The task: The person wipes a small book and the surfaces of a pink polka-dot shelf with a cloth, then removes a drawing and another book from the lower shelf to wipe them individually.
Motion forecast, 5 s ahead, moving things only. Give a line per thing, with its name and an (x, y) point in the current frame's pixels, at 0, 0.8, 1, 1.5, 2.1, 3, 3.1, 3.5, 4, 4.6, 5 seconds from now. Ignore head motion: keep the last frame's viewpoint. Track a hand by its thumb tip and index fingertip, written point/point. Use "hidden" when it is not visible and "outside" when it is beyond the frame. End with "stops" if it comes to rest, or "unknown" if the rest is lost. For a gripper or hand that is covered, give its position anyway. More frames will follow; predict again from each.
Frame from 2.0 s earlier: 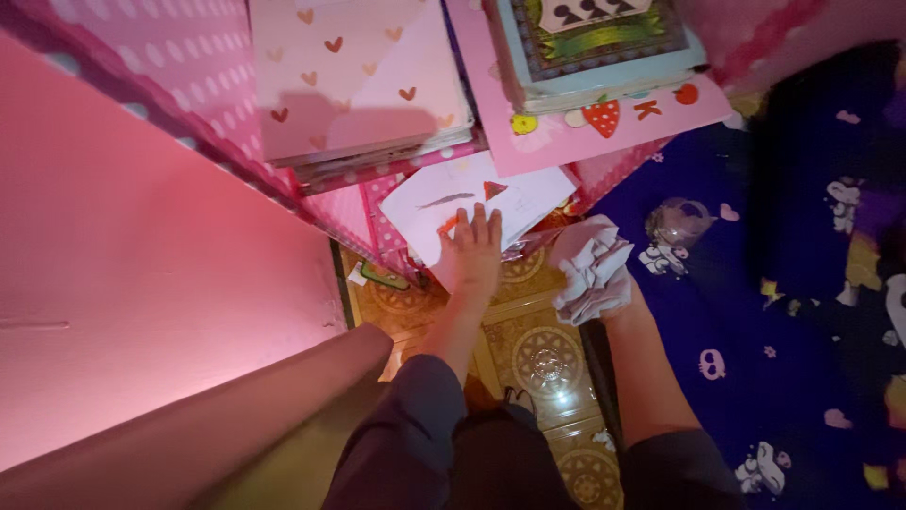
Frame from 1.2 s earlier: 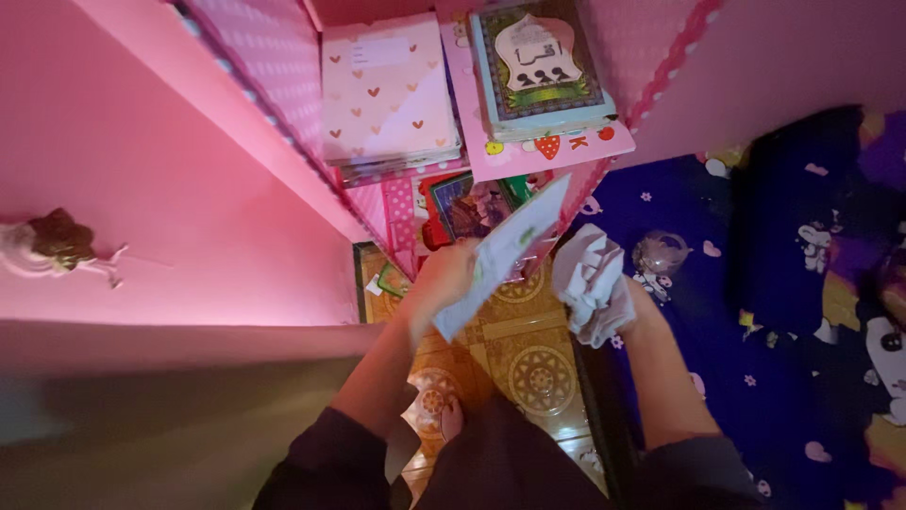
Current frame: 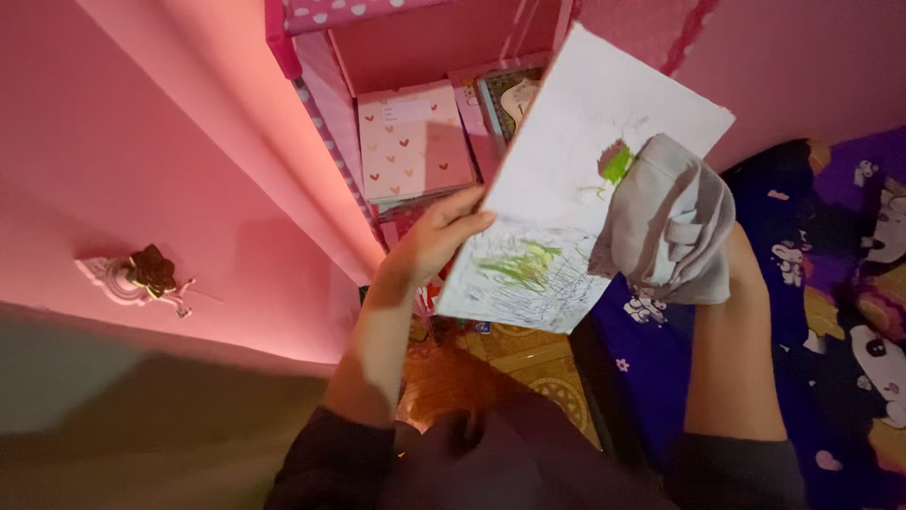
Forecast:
light grey cloth: (667, 221) (645, 239) (620, 270) (655, 265) (685, 282) (680, 256) (678, 255) (687, 253) (679, 256) stops
yellow koala drawing book: (578, 191) (588, 187) (586, 212) (610, 215) (633, 227) (615, 219) (614, 219) (615, 220) (624, 212) stops
left hand: (492, 217)/(508, 197) (592, 118)/(589, 89) (646, 138)/(649, 71) (682, 170)/(668, 68) (682, 191)/(676, 71) (655, 173)/(660, 70) (653, 167)/(662, 67) (639, 154)/(654, 78) (659, 169)/(669, 74) (663, 172)/(672, 71) (662, 173)/(673, 67)
right hand: (664, 188)/(652, 166) (648, 194)/(652, 148) (597, 218)/(622, 150) (618, 211)/(634, 148) (653, 221)/(650, 189) (641, 196)/(629, 150) (641, 194)/(628, 150) (656, 189)/(636, 157) (644, 199)/(657, 142) stops

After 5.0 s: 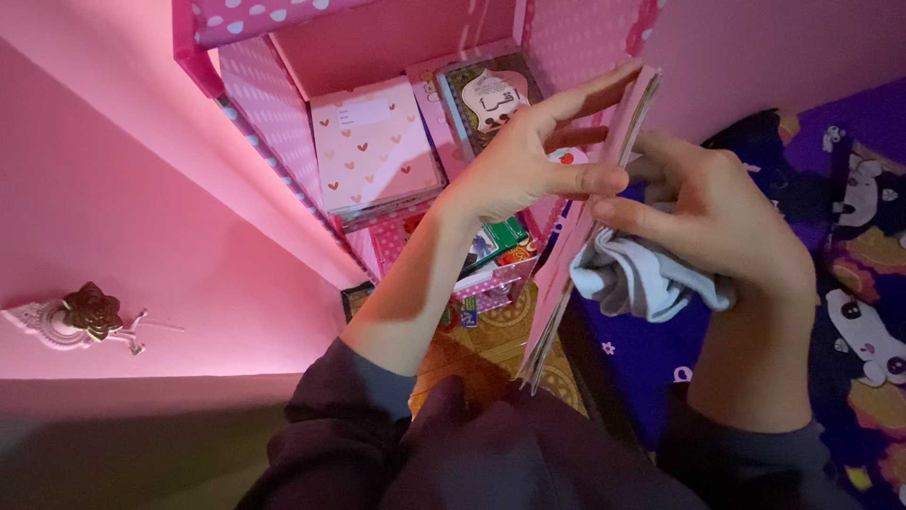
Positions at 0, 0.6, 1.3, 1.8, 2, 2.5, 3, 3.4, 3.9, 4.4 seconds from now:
light grey cloth: (643, 275) (651, 274) (660, 281) (661, 283) (667, 286) (714, 302) (699, 269) (663, 265) (678, 270) (658, 255)
yellow koala drawing book: (583, 227) (586, 225) (595, 222) (603, 222) (605, 228) (593, 247) (590, 239) (563, 239) (530, 214) (549, 208)
left hand: (618, 190)/(625, 72) (615, 191)/(625, 72) (622, 189)/(631, 73) (624, 189)/(636, 79) (621, 184)/(644, 82) (605, 221)/(646, 134) (585, 206)/(586, 206) (568, 187)/(571, 184) (585, 168)/(584, 156) (657, 153)/(676, 143)
right hand: (603, 213)/(611, 146) (616, 212)/(612, 147) (623, 218)/(614, 155) (639, 222)/(624, 179) (649, 220)/(642, 193) (678, 233)/(662, 211) (701, 215)/(672, 181) (666, 214)/(647, 197) (665, 225)/(652, 200) (653, 199)/(646, 175)

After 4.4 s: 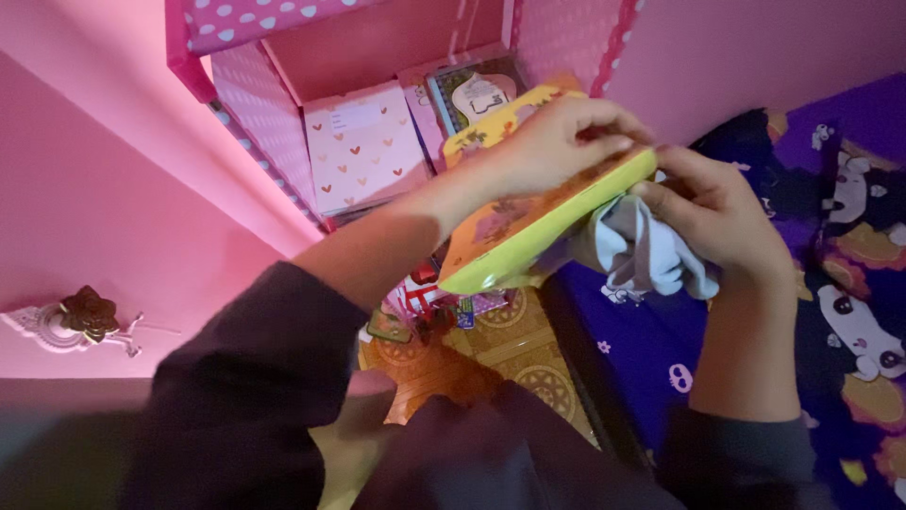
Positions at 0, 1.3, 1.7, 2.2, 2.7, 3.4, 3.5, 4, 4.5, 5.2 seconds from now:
light grey cloth: (647, 248) (602, 91) (571, 143) (669, 64) (584, 129) (566, 132) (533, 175) (657, 84) (698, 114) (676, 95)
yellow koala drawing book: (538, 205) (595, 193) (624, 165) (601, 209) (618, 165) (585, 164) (594, 160) (559, 196) (571, 187) (592, 160)
left hand: (639, 147)/(658, 137) (540, 118)/(583, 105) (446, 121)/(560, 112) (526, 134)/(587, 125) (487, 132)/(545, 119) (460, 129)/(531, 102) (457, 133)/(508, 87) (432, 146)/(499, 103) (438, 167)/(512, 117) (548, 158)/(563, 115)
right hand: (640, 192)/(631, 169) (594, 131)/(645, 63) (520, 185)/(533, 128) (637, 82)/(660, 22) (541, 168)/(558, 109) (525, 177)/(545, 119) (490, 212)/(500, 162) (632, 117)/(710, 25) (690, 126)/(727, 33) (674, 114)/(752, 50)

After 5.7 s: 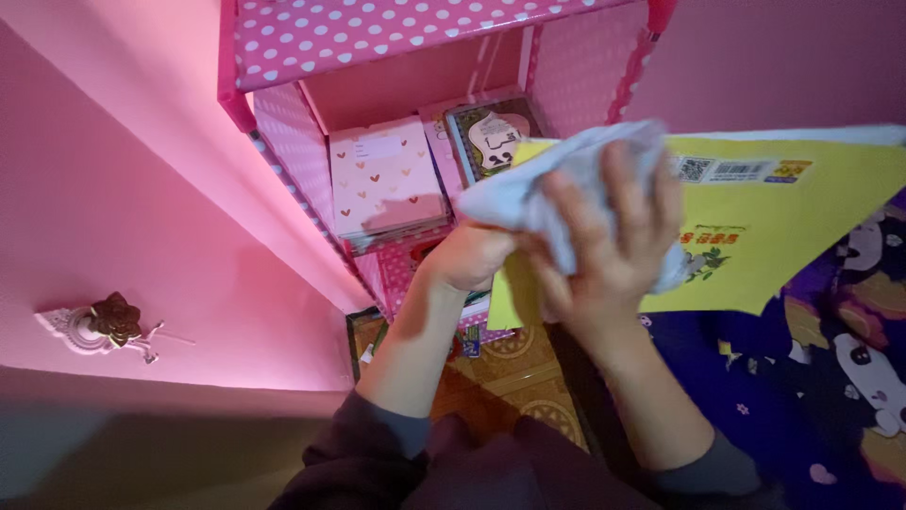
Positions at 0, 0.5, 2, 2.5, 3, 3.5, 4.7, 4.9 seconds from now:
light grey cloth: (583, 195) (665, 162) (646, 254) (707, 267) (741, 255) (807, 186) (559, 224) (547, 227)
yellow koala drawing book: (687, 220) (675, 219) (575, 130) (620, 142) (610, 254) (591, 220) (625, 177) (626, 178)
left hand: (533, 240)/(556, 188) (535, 243)/(557, 190) (457, 192)/(456, 144) (463, 210)/(460, 164) (528, 211)/(548, 181) (523, 150)/(564, 104) (511, 168)/(562, 126) (526, 166)/(568, 139)
right hand: (530, 219)/(555, 175) (623, 185)/(689, 134) (705, 162)/(671, 129) (789, 191)/(751, 135) (708, 245)/(719, 221) (798, 173)/(842, 134) (534, 258)/(554, 189) (535, 264)/(543, 205)

